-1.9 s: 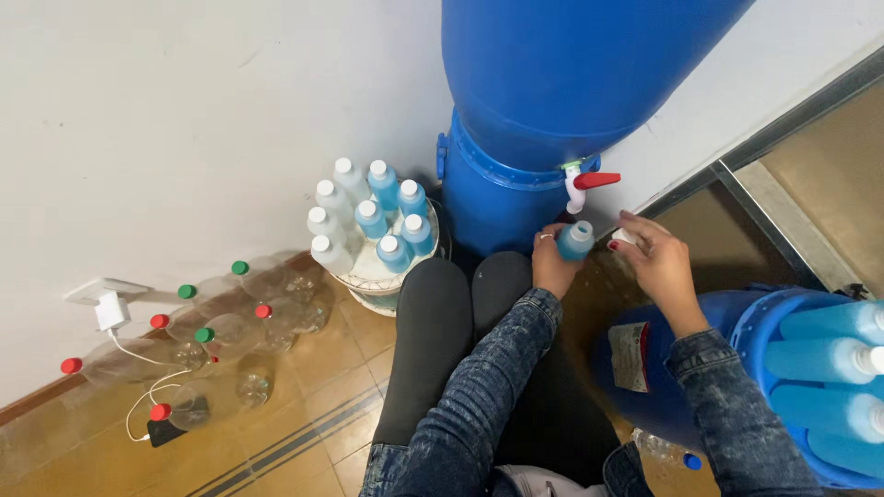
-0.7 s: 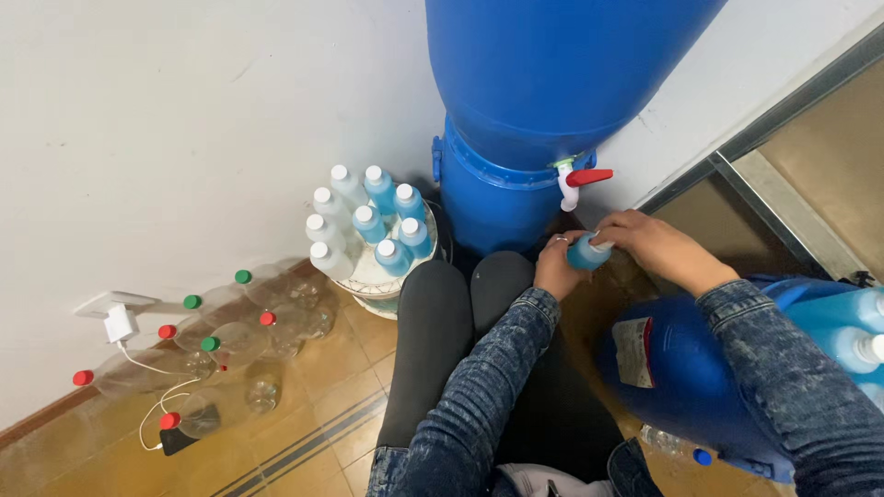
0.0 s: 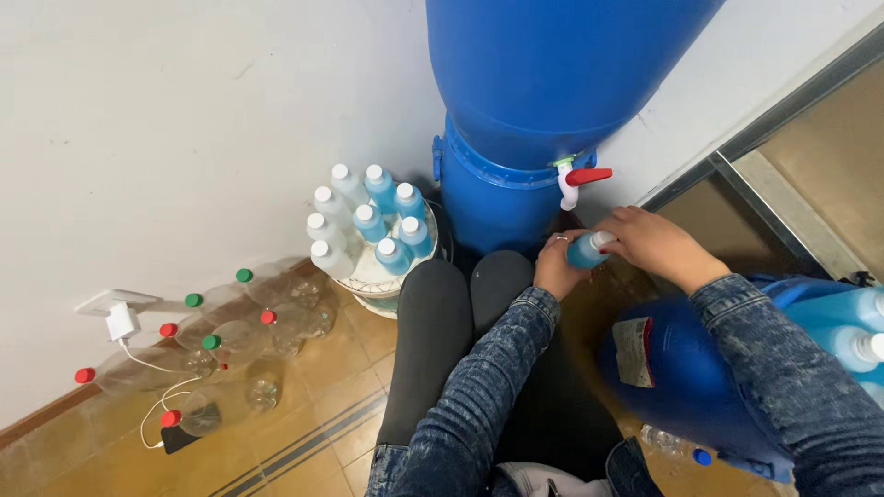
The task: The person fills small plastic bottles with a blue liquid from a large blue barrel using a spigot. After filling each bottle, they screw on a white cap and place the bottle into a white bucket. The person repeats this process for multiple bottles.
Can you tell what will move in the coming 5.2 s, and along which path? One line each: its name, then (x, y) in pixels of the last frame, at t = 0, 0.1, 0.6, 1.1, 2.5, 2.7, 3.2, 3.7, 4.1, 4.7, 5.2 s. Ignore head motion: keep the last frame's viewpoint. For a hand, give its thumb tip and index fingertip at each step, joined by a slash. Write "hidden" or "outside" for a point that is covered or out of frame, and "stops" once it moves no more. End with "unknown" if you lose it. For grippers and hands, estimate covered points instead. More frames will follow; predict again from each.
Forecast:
small plastic bottle: (587, 250) (585, 251) (586, 252) (587, 249) (452, 272) (355, 297) (362, 290) (369, 275) (373, 271) (370, 267) (368, 267)
white bottle cap: (604, 240) (602, 240) (600, 241) (601, 236) (446, 256) (351, 283) (355, 284) hidden hidden hidden (357, 255)
left hand: (595, 271)/(581, 236) (593, 270)/(582, 236) (595, 269)/(581, 237) (596, 268)/(579, 236) (480, 289)/(441, 238) (379, 304)/(336, 277) (373, 302)/(350, 271) (361, 290)/(356, 264) (357, 281)/(354, 264) (361, 281)/(354, 250) (352, 286)/(335, 238)
right hand: (598, 247)/(600, 235) (592, 247)/(599, 232) (609, 239)/(589, 243) (597, 250)/(593, 223) (515, 268)/(506, 248) (459, 284)/(451, 272) (466, 285)/(456, 274) (460, 286)/(450, 276) (459, 288)/(448, 279) stops

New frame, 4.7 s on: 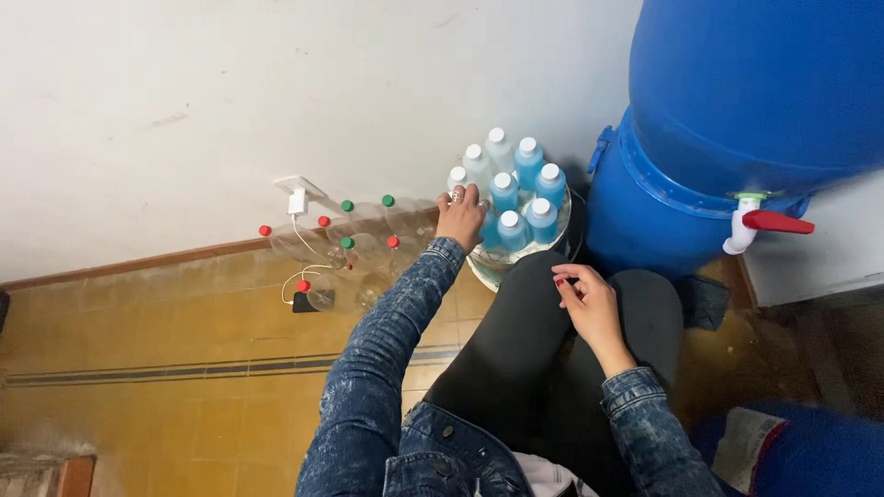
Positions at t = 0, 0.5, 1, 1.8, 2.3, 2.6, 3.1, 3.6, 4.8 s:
small plastic bottle: hidden hidden (437, 215) (543, 274) (764, 323) (760, 331) (747, 314) (723, 318) (719, 265)
white bottle cap: hidden hidden (436, 203) (565, 267) (830, 328) (817, 321) (794, 300) hidden hidden
left hand: (477, 240)/(483, 209) (468, 240)/(470, 191) (447, 224)/(450, 198) (568, 277)/(569, 251) (745, 347)/(752, 299) (752, 357)/(767, 304) (745, 343)/(744, 291) (742, 340)/(732, 297) (719, 288)/(706, 247)
right hand: (563, 281)/(555, 269) (563, 282)/(554, 270) (561, 281)/(552, 269) (552, 308)/(590, 252) (786, 327)/(839, 318) (793, 301)/(822, 338) (771, 299)/(808, 316) (729, 286)/(723, 280) (751, 229)/(799, 225)

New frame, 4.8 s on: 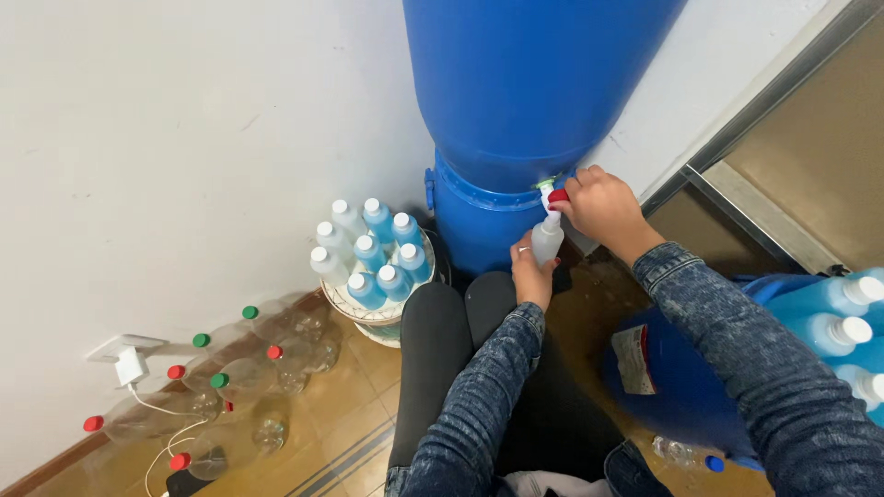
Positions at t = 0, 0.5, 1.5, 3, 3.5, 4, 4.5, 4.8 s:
right hand: (552, 207)/(575, 193) (548, 202)/(577, 209) (549, 199)/(575, 218) (551, 195)/(575, 211) stops

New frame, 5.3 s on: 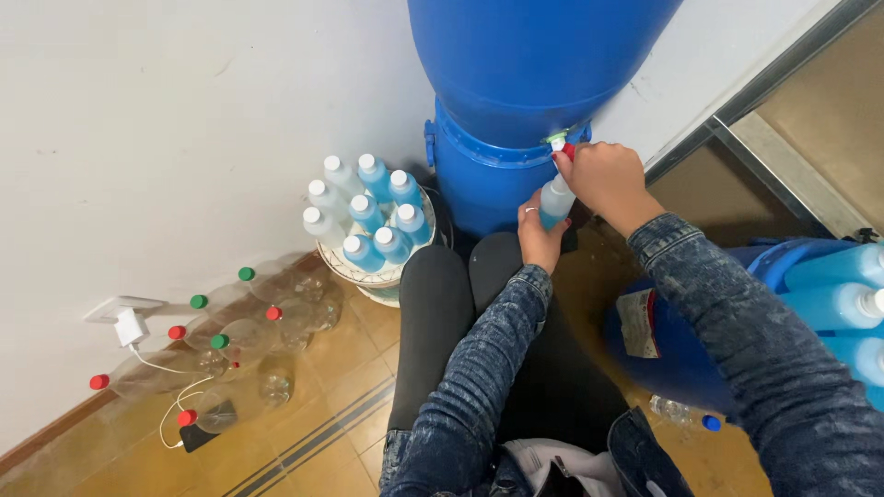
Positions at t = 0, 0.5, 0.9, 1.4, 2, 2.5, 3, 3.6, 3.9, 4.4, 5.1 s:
small plastic bottle: (557, 202) (558, 203) (559, 200) (560, 200) (559, 200) (556, 204) (559, 206) (573, 221) (581, 228) (584, 226) (594, 229)
left hand: (567, 219)/(543, 190) (566, 221)/(543, 188) (567, 219)/(545, 187) (567, 218)/(545, 187) (565, 216)/(544, 184) (570, 222)/(541, 189) (573, 227)/(545, 193) (584, 244)/(562, 210) (587, 249)/(574, 212) (590, 250)/(577, 208) (602, 257)/(599, 213)
right hand: (559, 156)/(588, 171) (562, 176)/(591, 169) (569, 175)/(592, 163) (587, 169)/(596, 158) (590, 144)/(587, 144) (601, 168)/(580, 149) (598, 220)/(607, 209) (604, 220)/(599, 195) (602, 225)/(588, 210) (593, 207)/(617, 201) (613, 224)/(615, 210)

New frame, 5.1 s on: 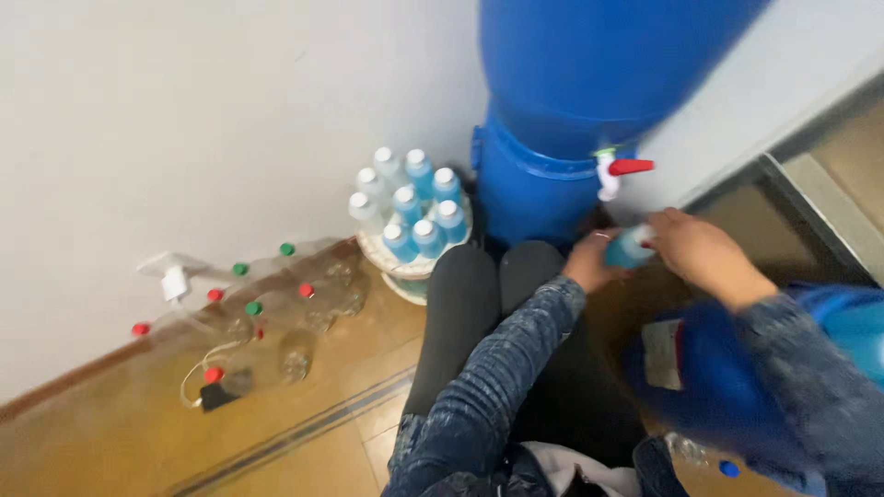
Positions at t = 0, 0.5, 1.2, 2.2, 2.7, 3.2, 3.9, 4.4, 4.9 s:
small plastic bottle: (628, 248) (507, 256) (358, 251) (371, 239) stops
white bottle cap: (645, 236) (501, 247) (346, 238) (365, 227) stops
small plastic bottle: (367, 215) (367, 215) (367, 215) (367, 215) (367, 215) (367, 215) (367, 215) (367, 215) (344, 220)
left hand: (634, 276)/(636, 233) (528, 277)/(500, 228) (372, 259)/(342, 242) (381, 257)/(354, 241) (382, 264)/(357, 243) (375, 264)/(357, 247) (379, 260)/(362, 247) (346, 212)/(337, 210) (355, 211)/(337, 208)
right hand: (649, 244)/(653, 231) (585, 232)/(579, 216) (500, 257)/(495, 252) (488, 263)/(482, 259) stops

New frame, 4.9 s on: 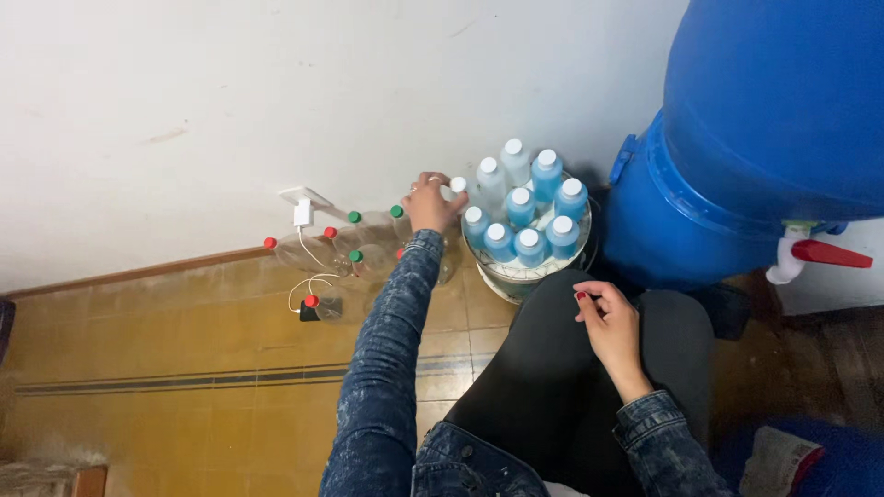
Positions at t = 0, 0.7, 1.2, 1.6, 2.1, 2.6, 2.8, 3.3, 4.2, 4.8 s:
small plastic bottle: (454, 199) (614, 335) (649, 431) (664, 423) (706, 474) (760, 326) (744, 300) (752, 290) stops
white bottle cap: (457, 184) (678, 364) (708, 408) (731, 409) outside hidden hidden hidden hidden hidden
red spigot handle: (829, 254) (829, 254) (829, 254) (829, 254) (829, 254) (820, 249) (814, 247) (812, 251) (810, 243) (806, 262)
left hand: (466, 195)/(451, 187) (669, 392)/(680, 353) (679, 474)/(684, 421) (686, 457)/(698, 410) (708, 458)/outside (798, 356)/(779, 301) (774, 329)/(751, 280) (782, 316)/(751, 266) (760, 313)/(750, 260) (765, 310)/(752, 260)
right hand: (585, 296)/(578, 289) (665, 370)/(685, 367) (699, 407)/(711, 422) (792, 417)/(748, 364) outside/(871, 461) (820, 278)/(849, 251) (814, 270)/(853, 260) (802, 266)/(851, 267) (790, 248)/(821, 289) (711, 381)/(703, 370)

